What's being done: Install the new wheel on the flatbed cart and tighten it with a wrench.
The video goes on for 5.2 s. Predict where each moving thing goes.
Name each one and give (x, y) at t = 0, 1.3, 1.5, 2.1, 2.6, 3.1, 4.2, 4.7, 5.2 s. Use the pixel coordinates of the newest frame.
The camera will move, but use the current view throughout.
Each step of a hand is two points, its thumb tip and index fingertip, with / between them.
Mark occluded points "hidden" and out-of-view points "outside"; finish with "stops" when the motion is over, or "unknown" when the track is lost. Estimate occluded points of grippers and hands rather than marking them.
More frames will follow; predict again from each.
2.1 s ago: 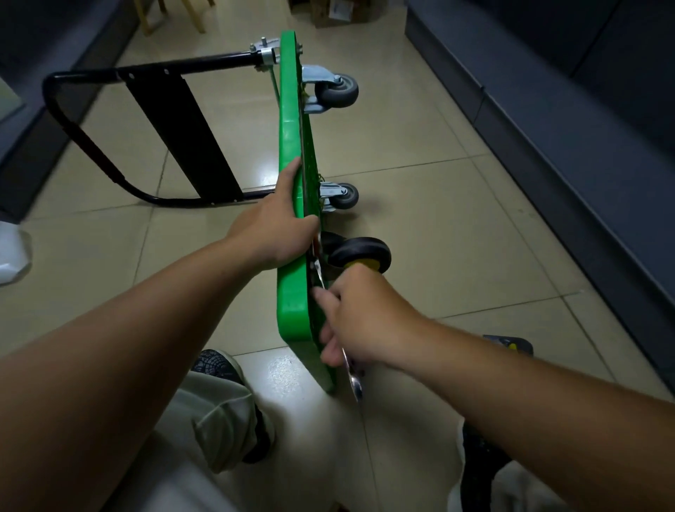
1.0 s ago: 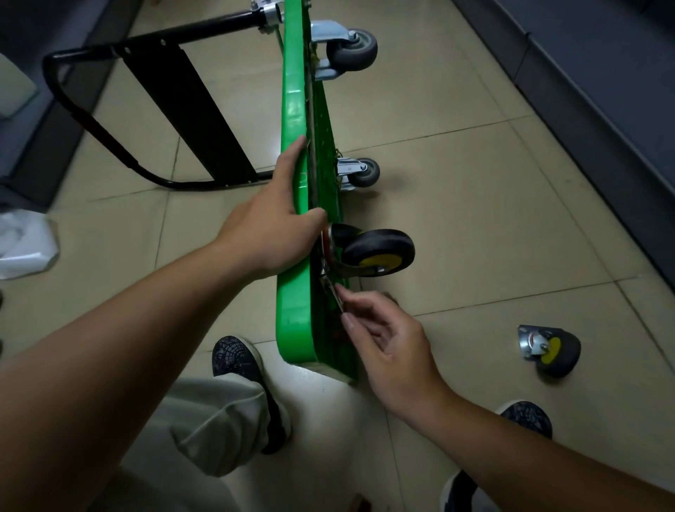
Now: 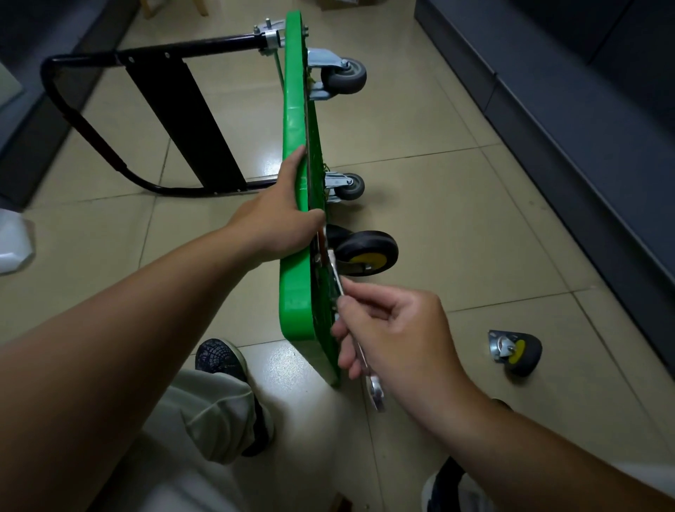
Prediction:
silver open-end wrench: (354, 331) (324, 325) (327, 329) (345, 296) (340, 288) (326, 316) (340, 291) (323, 315) (335, 332)
right hand: (344, 305)/(338, 281) (324, 328)/(320, 281) (321, 325)/(318, 280) (327, 282)/(326, 295) (347, 295)/(339, 260) (331, 321)/(328, 280) (350, 298)/(344, 264) (329, 323)/(323, 290) (324, 311)/(317, 291)

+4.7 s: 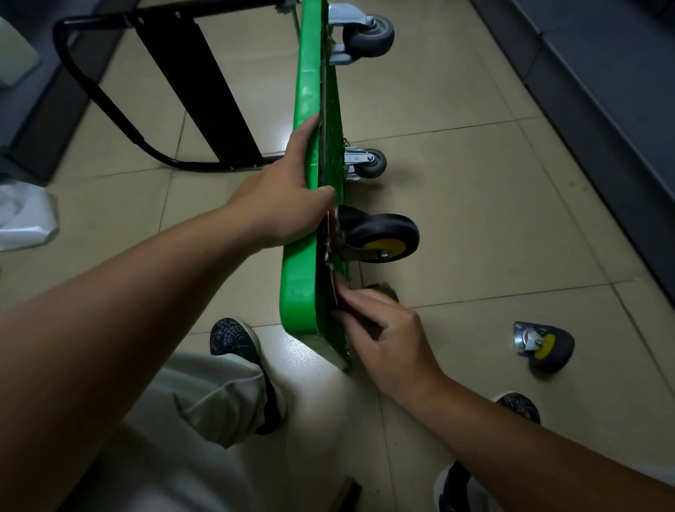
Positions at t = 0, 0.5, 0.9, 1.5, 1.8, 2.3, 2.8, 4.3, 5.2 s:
silver open-end wrench: (336, 304) (349, 326) (375, 331) (343, 293) (340, 301) (341, 309) (372, 292) (387, 313) (347, 282)
right hand: (343, 312)/(338, 277) (337, 303)/(330, 280) (365, 310)/(362, 280) (348, 295)/(343, 267) (344, 306)/(339, 273) (329, 281)/(327, 283) (373, 299)/(373, 263) (368, 276)/(369, 274) (342, 282)/(335, 277)

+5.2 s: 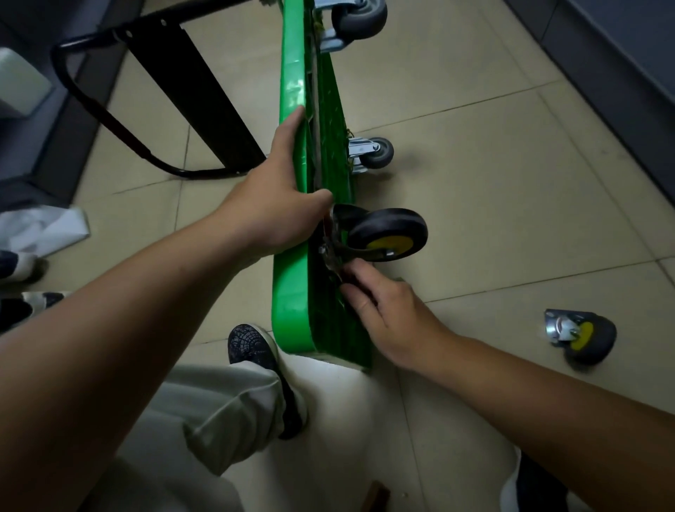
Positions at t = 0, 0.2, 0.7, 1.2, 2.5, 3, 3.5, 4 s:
silver open-end wrench: (349, 287) (346, 304) (371, 359) (357, 287) (378, 304) (355, 294) (346, 320) (365, 332)
right hand: (343, 287)/(337, 282) (338, 292)/(341, 308) (335, 309)/(352, 344) (356, 289)/(355, 307) (362, 294)/(370, 314) (342, 288)/(345, 292) (328, 294)/(340, 320) (341, 296)/(346, 337)

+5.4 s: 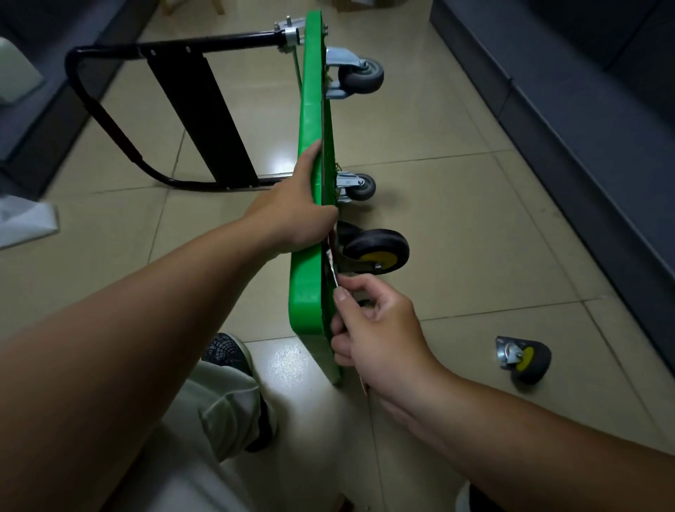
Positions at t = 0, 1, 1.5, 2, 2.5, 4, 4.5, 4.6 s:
silver open-end wrench: (346, 317) (336, 301) (342, 318) (366, 299) (347, 295) (347, 306) (343, 298) (341, 300)
right hand: (339, 292)/(330, 287) (338, 311)/(334, 271) (335, 300)/(327, 268) (368, 301)/(363, 261) (350, 298)/(348, 259) (332, 291)/(318, 272) (347, 305)/(346, 263) (345, 304)/(345, 265)

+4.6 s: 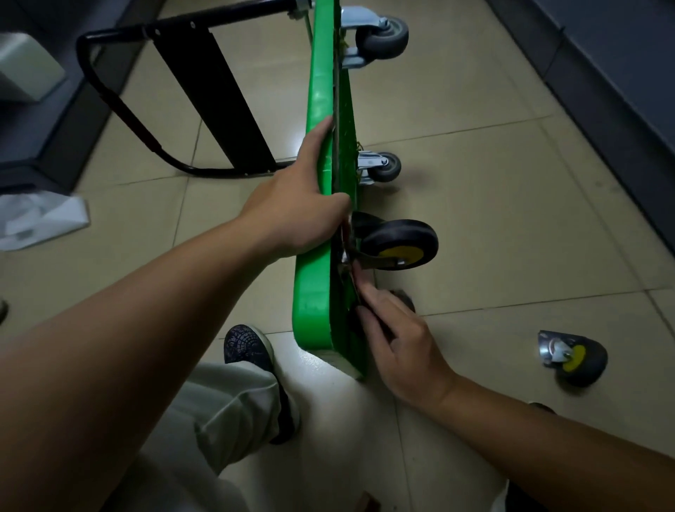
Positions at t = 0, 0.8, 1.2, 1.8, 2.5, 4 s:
silver open-end wrench: (360, 302) (356, 306) (356, 318) (370, 303) (353, 313) (356, 292)
right hand: (364, 306)/(363, 262) (361, 319)/(356, 268) (339, 295)/(335, 266) (372, 308)/(367, 261) (353, 317)/(351, 270) (366, 293)/(360, 250)

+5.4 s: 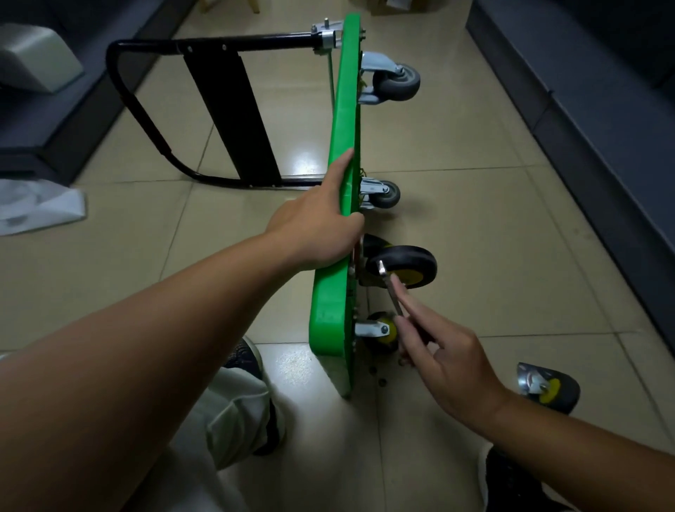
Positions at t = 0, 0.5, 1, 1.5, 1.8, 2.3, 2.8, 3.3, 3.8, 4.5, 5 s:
silver open-end wrench: (400, 310) (364, 306) (366, 312) (367, 344) (394, 358) (370, 310) (361, 304) (369, 340) (394, 353) (360, 301) (364, 322)
right hand: (399, 321)/(394, 277) (369, 308)/(365, 270) (369, 318)/(365, 271) (357, 315)/(350, 279) (378, 334)/(370, 287) (371, 314)/(372, 269) (365, 310)/(361, 267) (364, 336)/(359, 279) (379, 337)/(371, 282) (366, 306)/(363, 268) (363, 330)/(357, 283)

